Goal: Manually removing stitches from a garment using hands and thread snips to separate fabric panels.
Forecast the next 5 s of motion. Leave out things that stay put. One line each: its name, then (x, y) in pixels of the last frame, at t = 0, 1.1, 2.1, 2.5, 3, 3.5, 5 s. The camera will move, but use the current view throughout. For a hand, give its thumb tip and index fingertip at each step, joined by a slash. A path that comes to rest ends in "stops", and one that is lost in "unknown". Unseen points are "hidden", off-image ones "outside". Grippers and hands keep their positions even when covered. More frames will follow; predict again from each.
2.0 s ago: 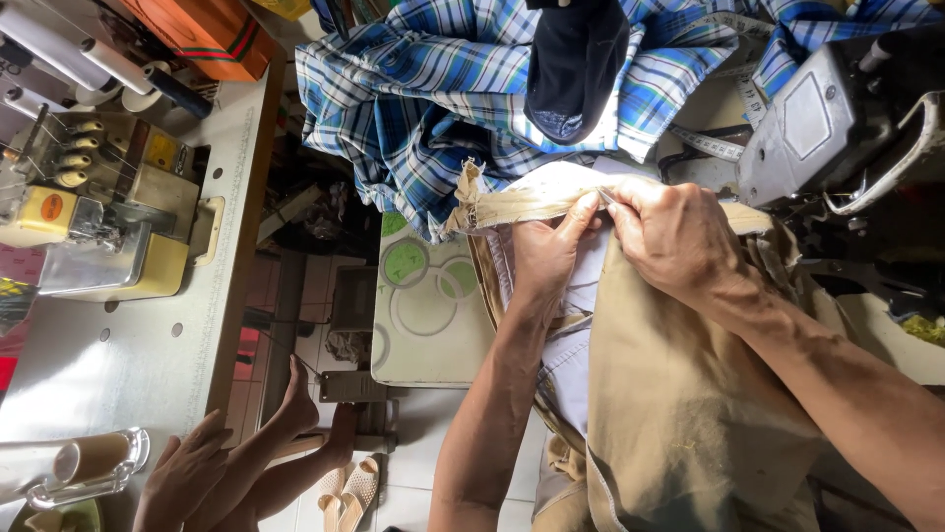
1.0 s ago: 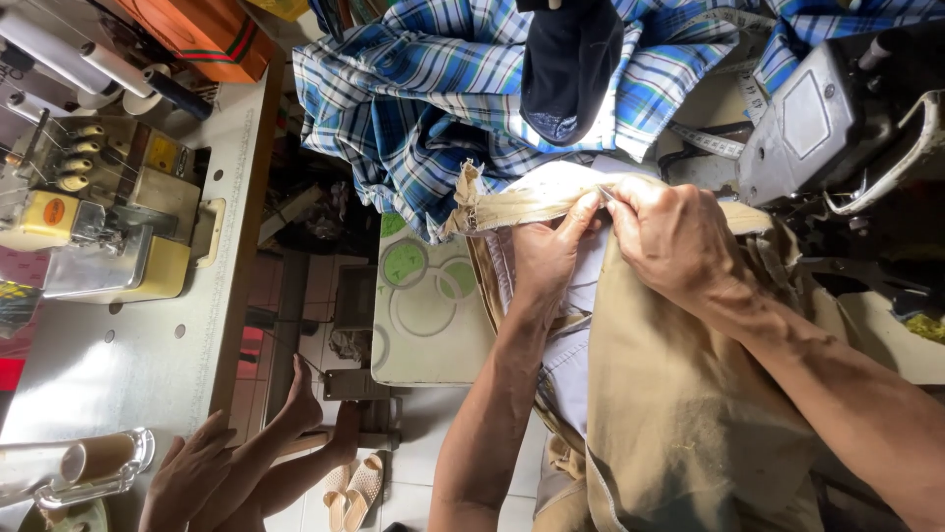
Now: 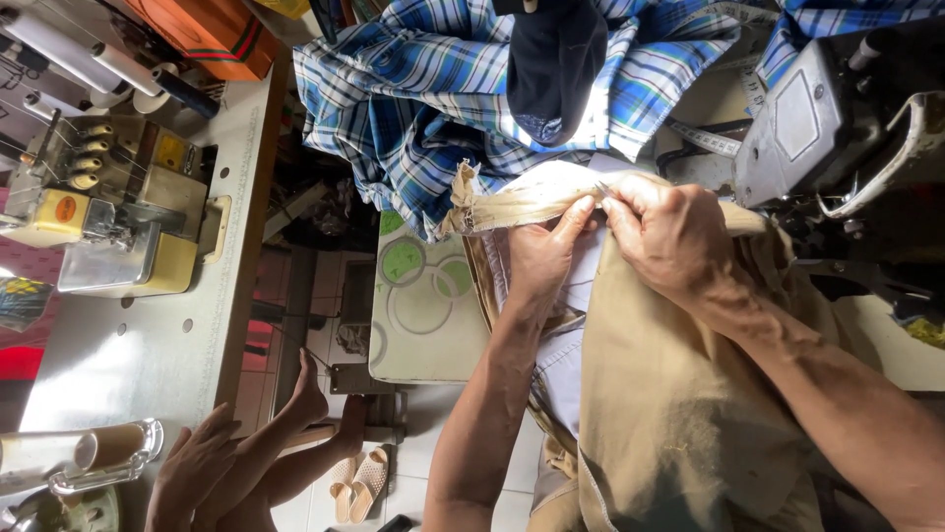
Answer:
right hand: (612, 200)/(624, 222) (603, 199)/(606, 217) (608, 202)/(605, 212) (603, 194)/(607, 210) (621, 190)/(618, 212) (614, 210)/(611, 221) (617, 209)/(609, 215)

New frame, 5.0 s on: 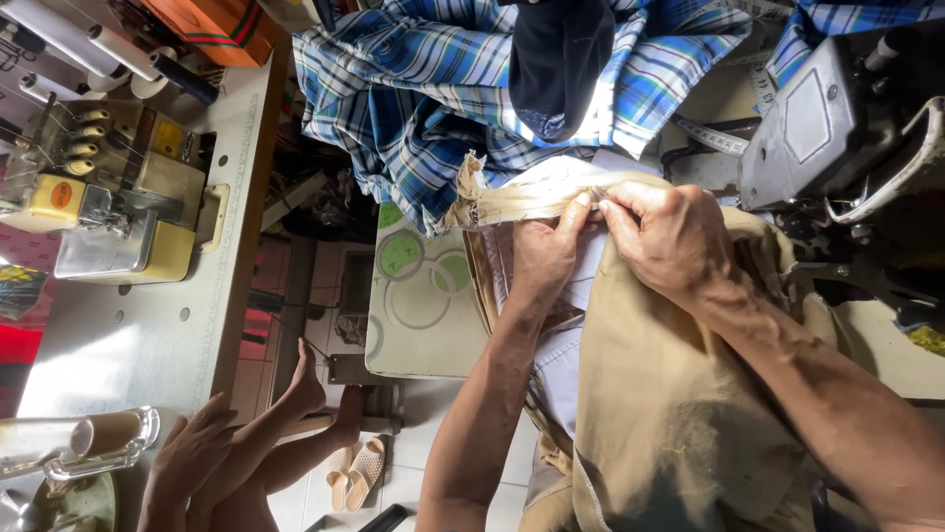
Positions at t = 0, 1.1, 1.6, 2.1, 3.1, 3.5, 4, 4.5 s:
black-handled thread snips: (601, 198) (616, 179) (598, 194) (606, 186) (589, 195) stops
left hand: (587, 190)/(593, 193) (585, 185)/(575, 169) (580, 182)/(577, 173) (590, 180)/(583, 171) (575, 189)/(570, 177) (575, 185)/(573, 178) (585, 191)/(581, 173) (582, 193)/(583, 175)
right hand: (611, 200)/(603, 206) (616, 174)/(612, 201) (607, 196)/(606, 212) (617, 191)/(613, 209) (605, 196)/(598, 209) (603, 198)/(592, 204) (600, 195)/(595, 204) (600, 191)/(601, 211)

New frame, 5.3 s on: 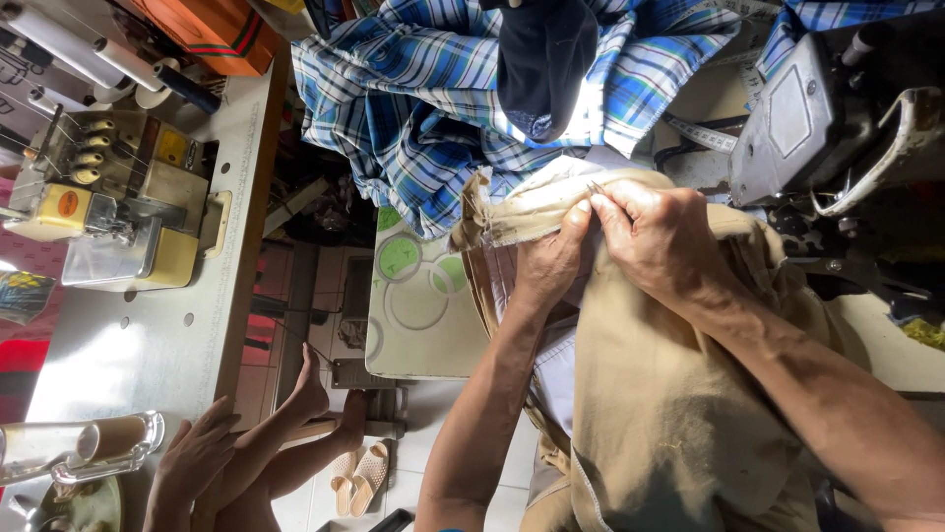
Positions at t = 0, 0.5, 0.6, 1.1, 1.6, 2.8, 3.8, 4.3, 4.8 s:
black-handled thread snips: (595, 189) (598, 189) (587, 194) (588, 194) (588, 192) (593, 192) (594, 193) (619, 238) (588, 195)
left hand: (591, 199)/(584, 178) (570, 196)/(577, 182) (571, 191)/(572, 180) (573, 192)/(582, 187) (574, 190)/(578, 178) (579, 199)/(576, 179) (581, 188)/(590, 187) (585, 192)/(578, 178) (581, 198)/(578, 177)
right hand: (597, 189)/(611, 220) (591, 182)/(596, 201) (590, 192)/(591, 200) (598, 198)/(595, 204) (599, 191)/(598, 208) (591, 182)/(595, 209) (606, 197)/(600, 211) (601, 181)/(591, 212) (595, 191)/(600, 217)

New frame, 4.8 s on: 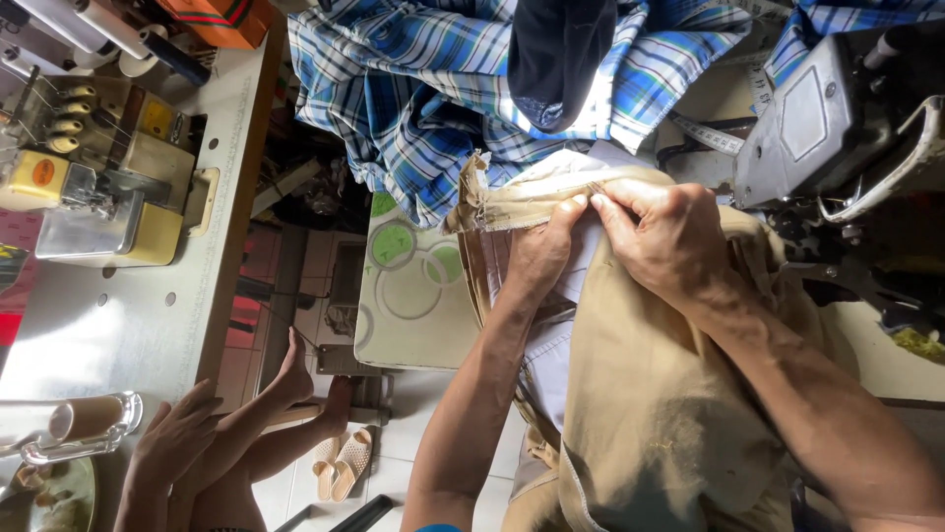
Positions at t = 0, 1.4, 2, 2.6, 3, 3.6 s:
black-handled thread snips: (595, 192) (638, 231) (636, 254) (595, 196) (586, 192) (583, 193)
left hand: (587, 194)/(585, 173) (576, 186)/(586, 180) (575, 179)/(566, 182) (560, 169)/(544, 195) stops
right hand: (602, 189)/(607, 215) (617, 180)/(610, 212) (607, 209)/(599, 227) (595, 198)/(597, 215) (590, 190)/(600, 212) (583, 197)/(586, 211)

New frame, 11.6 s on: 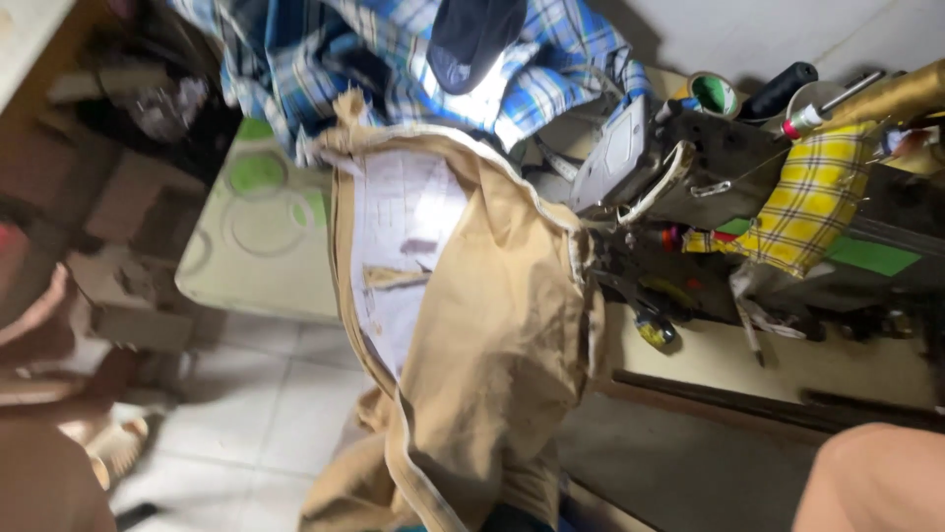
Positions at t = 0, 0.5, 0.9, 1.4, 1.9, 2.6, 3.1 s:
khaki trousers: (465, 318) (465, 318) (465, 318) (463, 330) (468, 327) (477, 331) (482, 328)
black-handled thread snips: hidden hidden hidden (542, 323) (501, 223) (458, 154) (446, 162)

